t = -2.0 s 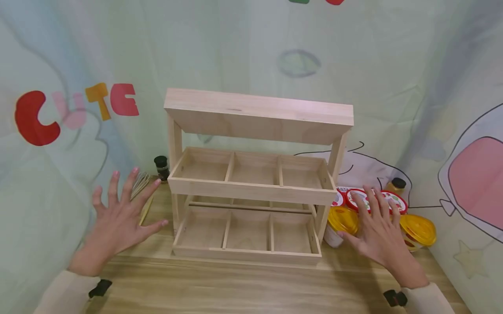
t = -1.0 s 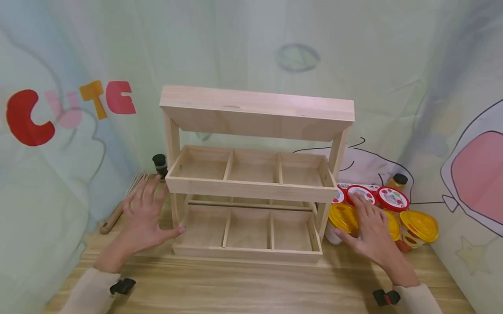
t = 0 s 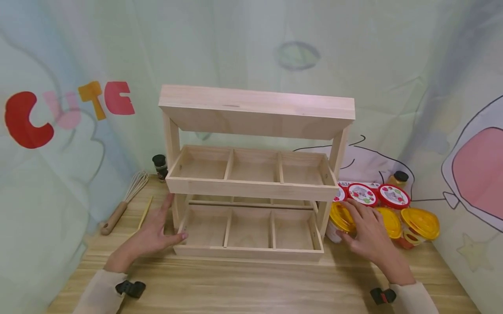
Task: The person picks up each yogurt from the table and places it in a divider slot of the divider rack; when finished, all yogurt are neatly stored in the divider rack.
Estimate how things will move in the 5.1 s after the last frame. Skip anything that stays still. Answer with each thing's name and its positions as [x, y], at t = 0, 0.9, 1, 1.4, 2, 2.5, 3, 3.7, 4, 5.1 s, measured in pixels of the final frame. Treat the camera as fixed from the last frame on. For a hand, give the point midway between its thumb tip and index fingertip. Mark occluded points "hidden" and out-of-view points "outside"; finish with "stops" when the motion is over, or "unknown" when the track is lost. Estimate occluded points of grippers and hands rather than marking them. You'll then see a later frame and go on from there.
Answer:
white yogurt cup with yellow lid: [340, 221] [351, 221] [352, 222] [351, 226] [340, 231] [323, 232] [310, 232] [290, 230] [281, 228] [249, 226]
right hand: [329, 218] [341, 217] [342, 218] [340, 221] [328, 226] [313, 226] [301, 226] [281, 225] [272, 225] [241, 221]

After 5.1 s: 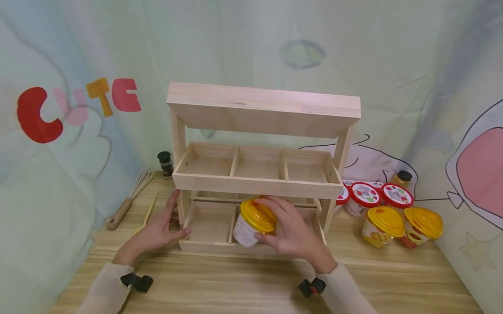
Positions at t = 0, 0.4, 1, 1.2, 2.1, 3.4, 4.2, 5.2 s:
white yogurt cup with yellow lid: [254, 222] [244, 221] [235, 220] [231, 218] [216, 218] [207, 220] stops
right hand: [246, 218] [236, 217] [227, 215] [223, 214] [205, 215] [213, 221] [253, 224] [291, 232]

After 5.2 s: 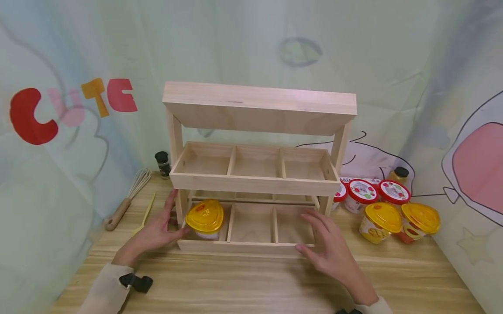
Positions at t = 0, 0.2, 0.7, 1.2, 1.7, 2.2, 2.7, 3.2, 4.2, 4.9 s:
right hand: [289, 230] [293, 231] [311, 226] [326, 222] [342, 218] [354, 215] [364, 215] [366, 219] [368, 219] [363, 217]

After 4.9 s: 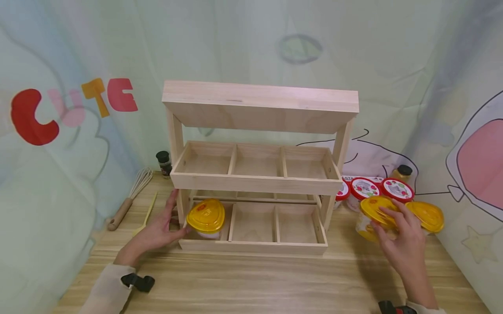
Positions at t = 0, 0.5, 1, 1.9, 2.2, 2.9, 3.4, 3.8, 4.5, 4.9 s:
yellow yogurt cup with yellow lid: [377, 217] [372, 218] [358, 219] [330, 221] [318, 221] [298, 221] [289, 218] [277, 218] [260, 216] [257, 218]
right hand: [365, 216] [361, 218] [346, 221] [319, 223] [308, 225] [287, 224] [279, 222] [267, 221] [249, 220] [247, 224]

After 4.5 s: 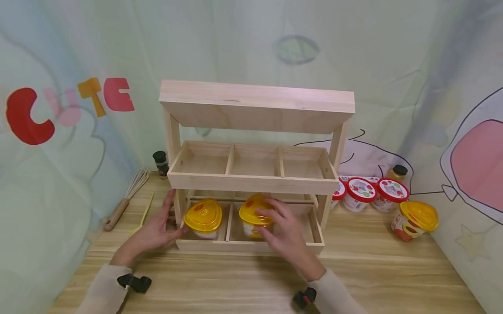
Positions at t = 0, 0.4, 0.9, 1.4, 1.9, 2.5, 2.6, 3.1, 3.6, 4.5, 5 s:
right hand: [247, 220] [244, 224] [250, 223] [278, 213] [302, 208] [326, 203] [329, 202] [365, 197] [389, 201] [402, 212] [398, 215]

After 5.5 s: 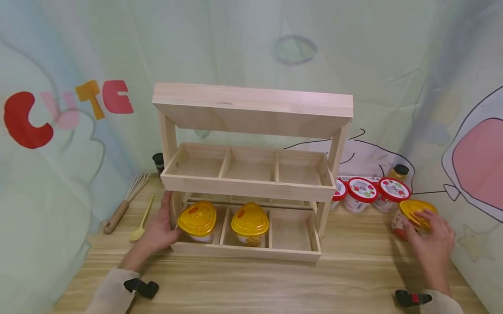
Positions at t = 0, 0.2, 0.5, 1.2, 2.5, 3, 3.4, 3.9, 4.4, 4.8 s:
red-patterned yogurt cup with yellow lid: [413, 220] [414, 219] [414, 220] [413, 220] [397, 200] [369, 204] [352, 208] [344, 213] [340, 217] [335, 220]
right hand: [399, 216] [400, 216] [399, 216] [400, 216] [387, 200] [362, 208] [346, 214] [338, 219] [333, 223] [328, 226]

